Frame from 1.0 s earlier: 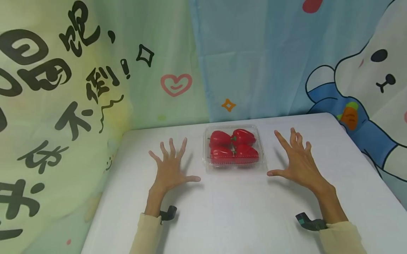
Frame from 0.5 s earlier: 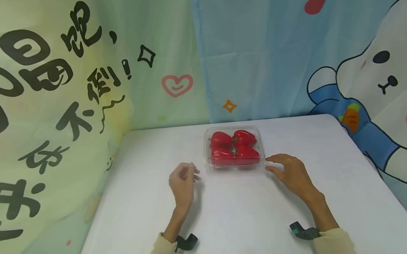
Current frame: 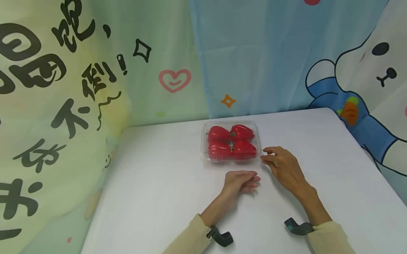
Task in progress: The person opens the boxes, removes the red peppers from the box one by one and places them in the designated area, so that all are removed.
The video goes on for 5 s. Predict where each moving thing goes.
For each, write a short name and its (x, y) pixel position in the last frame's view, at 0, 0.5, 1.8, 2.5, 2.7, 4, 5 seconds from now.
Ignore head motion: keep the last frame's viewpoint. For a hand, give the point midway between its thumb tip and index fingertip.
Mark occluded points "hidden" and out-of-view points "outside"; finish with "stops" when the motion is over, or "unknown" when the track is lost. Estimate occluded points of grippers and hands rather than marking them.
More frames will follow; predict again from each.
clear plastic clamshell box lid: (231, 138) (232, 139) (236, 124) (225, 117) (224, 119) (226, 127) (226, 127)
left hand: (258, 172) (265, 161) (207, 155) (204, 176) (204, 180) (206, 174) (206, 146)
right hand: (266, 159) (268, 158) (274, 130) (256, 101) (253, 105) (227, 163) (223, 170)

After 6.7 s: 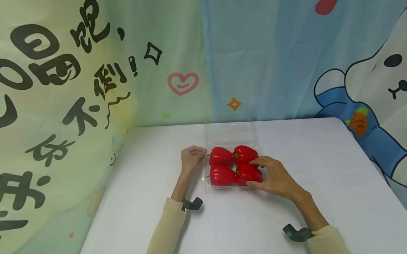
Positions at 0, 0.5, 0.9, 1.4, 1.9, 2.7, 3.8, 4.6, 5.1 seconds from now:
red bell pepper: (249, 175) (252, 174) (255, 173) (257, 172) (262, 166) (275, 156) (286, 152) (282, 143) (280, 141)
right hand: (252, 173) (254, 171) (256, 169) (259, 168) (264, 163) (278, 153) (292, 148) (287, 140) (286, 137)

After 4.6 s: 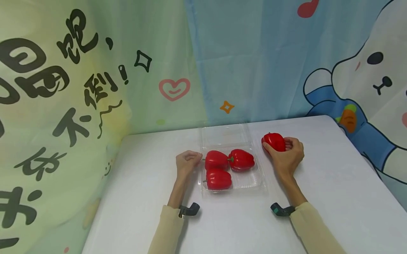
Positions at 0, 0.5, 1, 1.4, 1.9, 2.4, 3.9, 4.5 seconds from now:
right hand: (280, 139) (278, 137) (277, 138) (277, 137) (281, 137) (277, 136) (245, 159) (244, 159)

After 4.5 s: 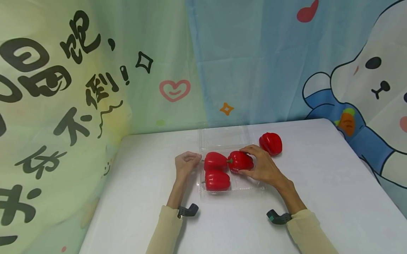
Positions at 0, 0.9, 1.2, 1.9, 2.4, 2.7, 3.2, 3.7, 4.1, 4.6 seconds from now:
red bell pepper: (241, 162) (242, 160) (242, 160) (245, 159) (249, 157) (256, 154) (267, 150) (282, 146) (293, 145) (300, 144)
right hand: (243, 161) (244, 158) (245, 158) (247, 157) (252, 155) (259, 152) (270, 148) (285, 144) (296, 142) (305, 140)

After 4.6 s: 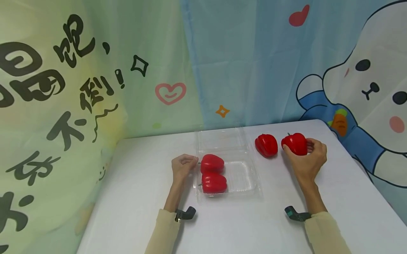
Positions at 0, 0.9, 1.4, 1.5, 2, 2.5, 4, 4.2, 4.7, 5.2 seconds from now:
right hand: (299, 140) (296, 141) (295, 140) (295, 139) (297, 138) (298, 140) (234, 164) (228, 171) (218, 180) (218, 181)

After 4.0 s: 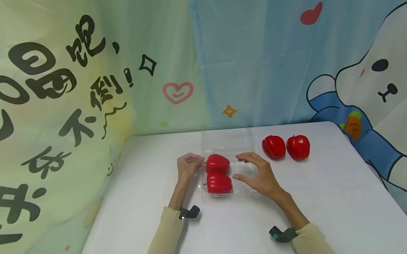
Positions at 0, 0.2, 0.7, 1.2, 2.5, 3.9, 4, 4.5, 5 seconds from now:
right hand: (239, 165) (233, 171) (223, 181) (223, 182) (223, 181) (224, 177) stops

